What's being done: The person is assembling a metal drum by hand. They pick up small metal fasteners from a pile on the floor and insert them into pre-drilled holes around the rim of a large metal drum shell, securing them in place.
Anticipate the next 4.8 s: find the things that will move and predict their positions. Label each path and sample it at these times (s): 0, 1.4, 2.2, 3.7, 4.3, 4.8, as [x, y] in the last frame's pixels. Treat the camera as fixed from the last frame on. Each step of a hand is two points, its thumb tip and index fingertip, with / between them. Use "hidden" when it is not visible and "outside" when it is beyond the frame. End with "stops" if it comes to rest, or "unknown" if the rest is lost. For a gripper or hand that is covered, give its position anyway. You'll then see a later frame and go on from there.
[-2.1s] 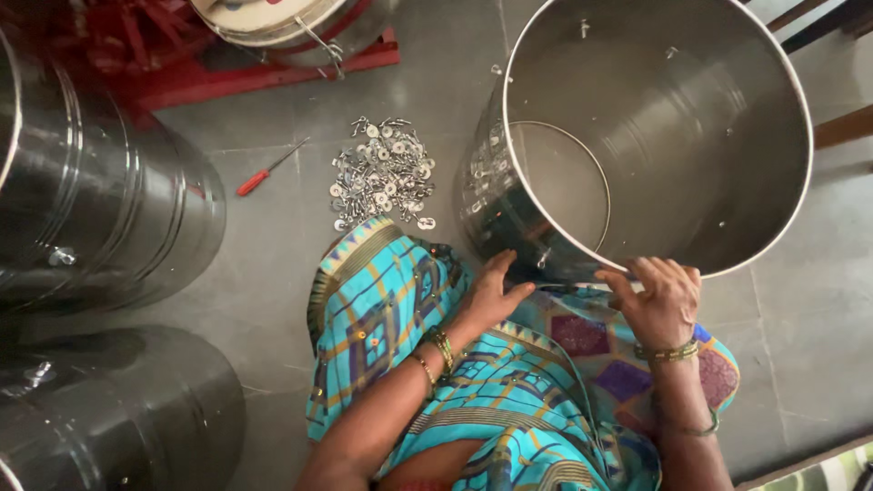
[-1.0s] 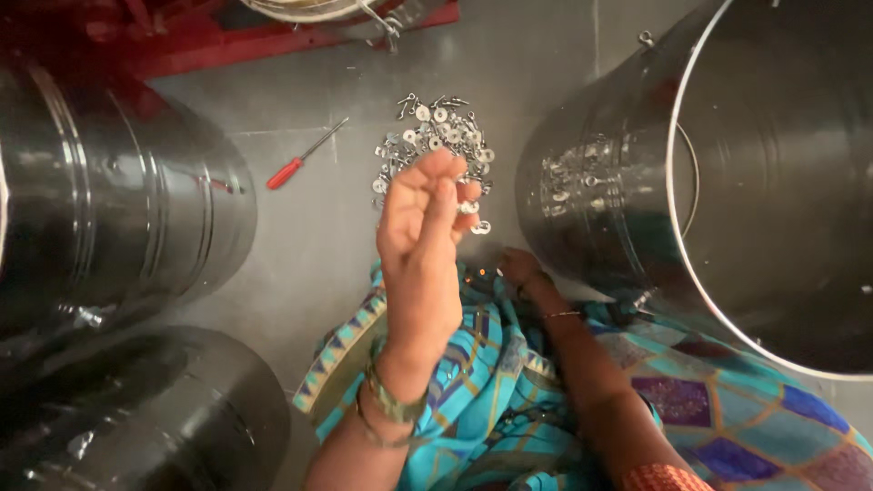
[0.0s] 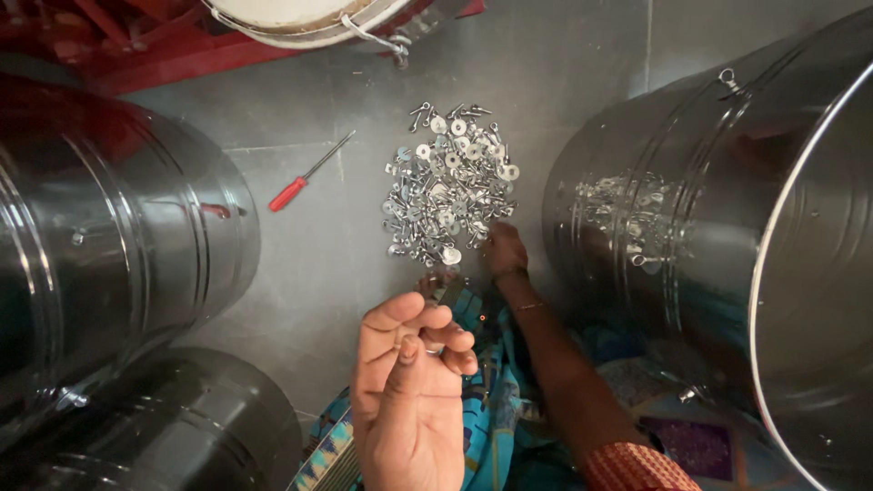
steel eye bolt: hidden hidden [472, 233] [479, 321] [489, 311] [530, 283]
flat metal washer: hidden hidden hidden [477, 327] [487, 317] [525, 293]
left hand: [404, 347]/[412, 299] [420, 347]/[438, 305] [439, 308]/[440, 271] [468, 344]/[473, 321] [481, 329]/[483, 312] [518, 314]/[518, 295]
right hand: [485, 238]/[490, 230] [493, 218]/[496, 215] [480, 237]/[486, 234] [494, 241]/[496, 230] [498, 225]/[498, 220] [463, 267]/[465, 259]

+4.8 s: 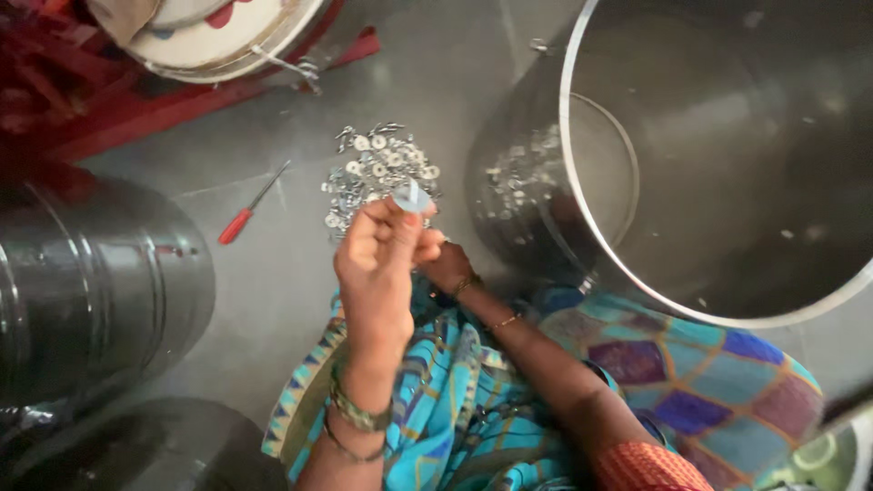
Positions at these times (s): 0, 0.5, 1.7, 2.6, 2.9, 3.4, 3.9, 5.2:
steel eye bolt: [413, 192] [532, 221] [522, 264] [551, 304] hidden hidden hidden hidden
flat metal washer: [412, 200] [528, 231] [519, 274] hidden hidden hidden hidden hidden
left hand: [408, 214]/[411, 207] [526, 243]/[526, 234] [521, 289]/[516, 283] [543, 319]/[539, 313] [538, 311]/[535, 308] [518, 303]/[513, 305] [516, 297]/[512, 294] [518, 290]/[515, 303]
right hand: [416, 258]/[417, 251] [810, 290]/[802, 282] [691, 320]/[699, 317] [659, 317]/[665, 317] [634, 302]/[641, 298] [549, 262]/[545, 269] [533, 288]/[535, 273] [523, 272]/[524, 274]

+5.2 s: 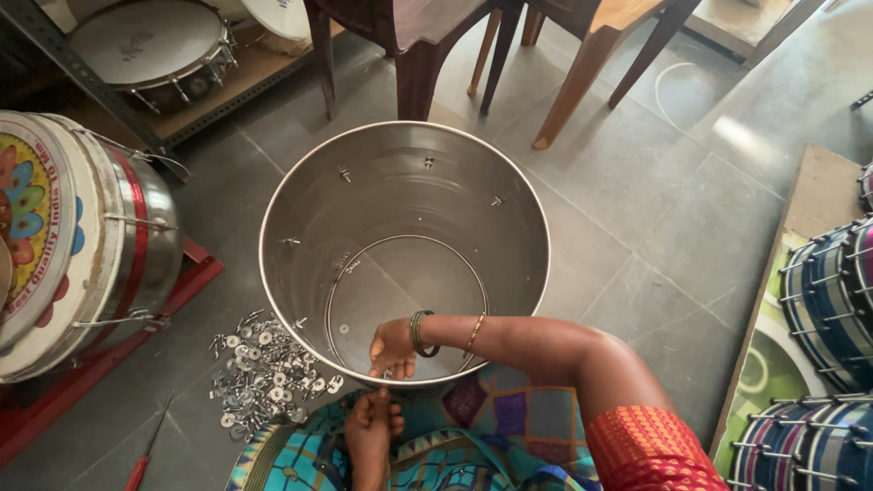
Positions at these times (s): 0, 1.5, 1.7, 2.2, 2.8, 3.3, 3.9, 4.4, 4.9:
left hand: [383, 393]/[390, 403] [382, 391]/[391, 402] [382, 392]/[390, 402] [388, 393]/[397, 400] [395, 390]/[403, 398] stops
right hand: [373, 377]/[381, 377] [367, 374]/[392, 378] [364, 375]/[393, 378] [373, 373]/[401, 376] [361, 346]/[374, 357] [368, 342]/[379, 355] [372, 349]/[392, 363] [372, 356]/[394, 372] [369, 356]/[402, 379]

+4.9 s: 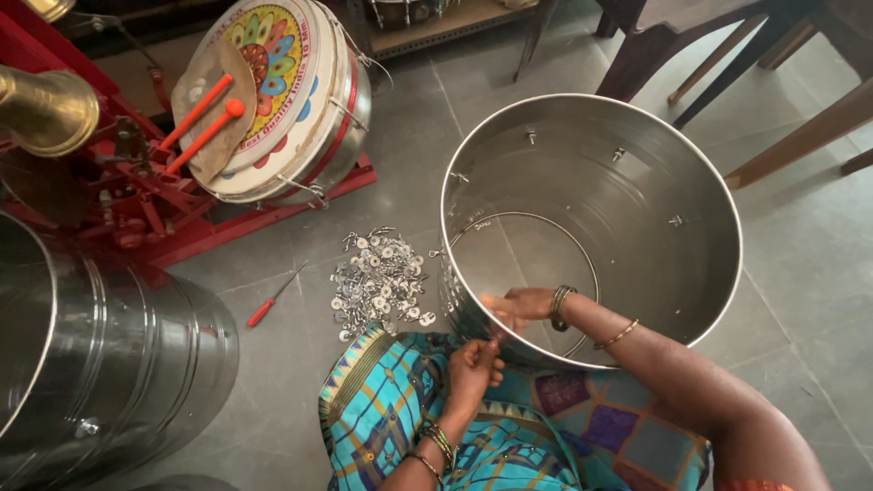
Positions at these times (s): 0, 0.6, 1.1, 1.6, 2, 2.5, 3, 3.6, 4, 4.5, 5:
right hand: [484, 298]/[497, 335] [486, 292]/[494, 320] [489, 280]/[488, 292] [493, 327]/[495, 333] [496, 342]/[500, 340] [496, 337]/[499, 342] [498, 339]/[501, 342] [503, 339]/[499, 341] [497, 331]/[498, 341] [498, 342]/[496, 346] [521, 269]/[513, 269]

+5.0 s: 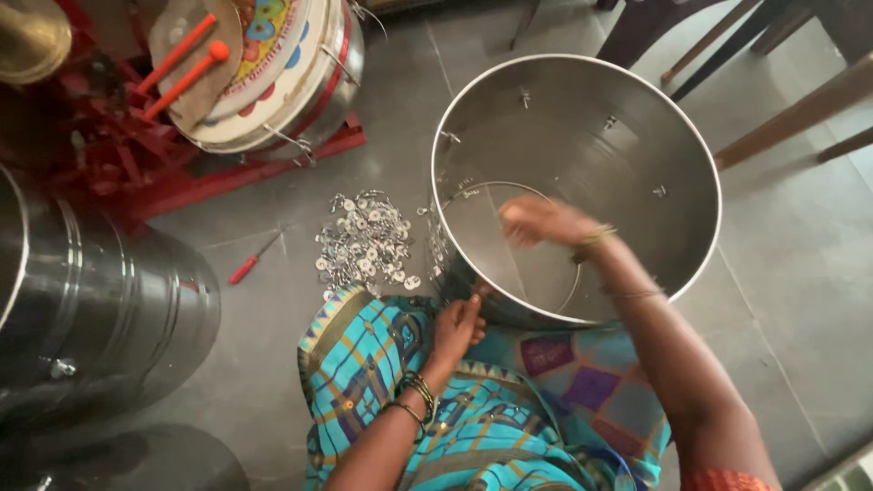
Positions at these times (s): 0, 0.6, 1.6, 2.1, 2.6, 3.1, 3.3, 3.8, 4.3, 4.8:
large steel drum shell: [573, 194] [542, 185] [599, 173] [502, 195] stops
left hand: [478, 300]/[480, 310] [489, 307]/[484, 286] [465, 240]/[458, 222] [366, 212]/[372, 206] [319, 190]/[332, 185] [305, 212]/[318, 205] [306, 213]/[319, 207] [312, 208]/[327, 203] [315, 206]/[330, 201] [319, 211]/[333, 205]
right hand: [511, 224]/[502, 225] [612, 306]/[636, 284] [546, 275]/[566, 266] [434, 296]/[425, 289] [432, 308]/[433, 308] [428, 292]/[422, 280] [430, 290]/[426, 283] [438, 305]/[435, 298] [435, 303]/[434, 297] [406, 301]/[407, 297]

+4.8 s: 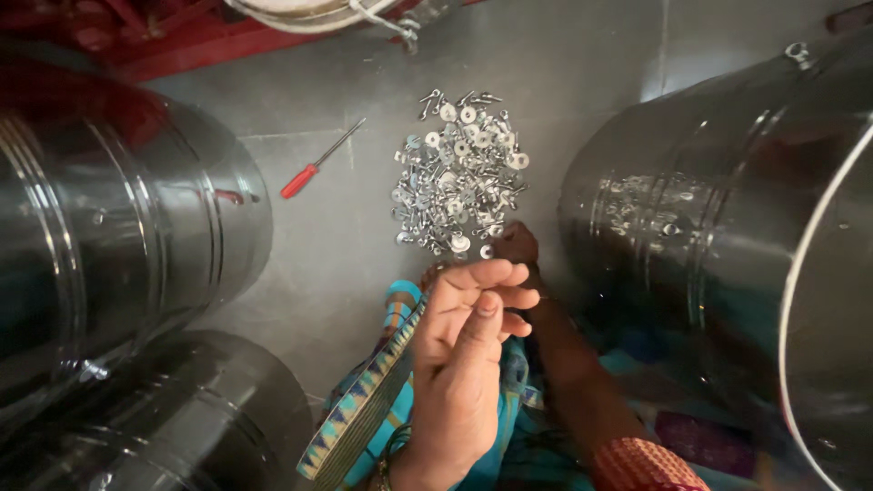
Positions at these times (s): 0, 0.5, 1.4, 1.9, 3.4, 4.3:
left hand: [487, 299]/[505, 272] [489, 304]/[502, 276] [624, 331]/[611, 298] [542, 381]/[519, 352] outside/[539, 472] [576, 470]/[538, 416]
right hand: [482, 257]/[483, 249] [478, 244]/[481, 239] [602, 351]/[590, 338] [517, 342]/[520, 331] [517, 284]/[519, 282] [524, 277]/[500, 274]

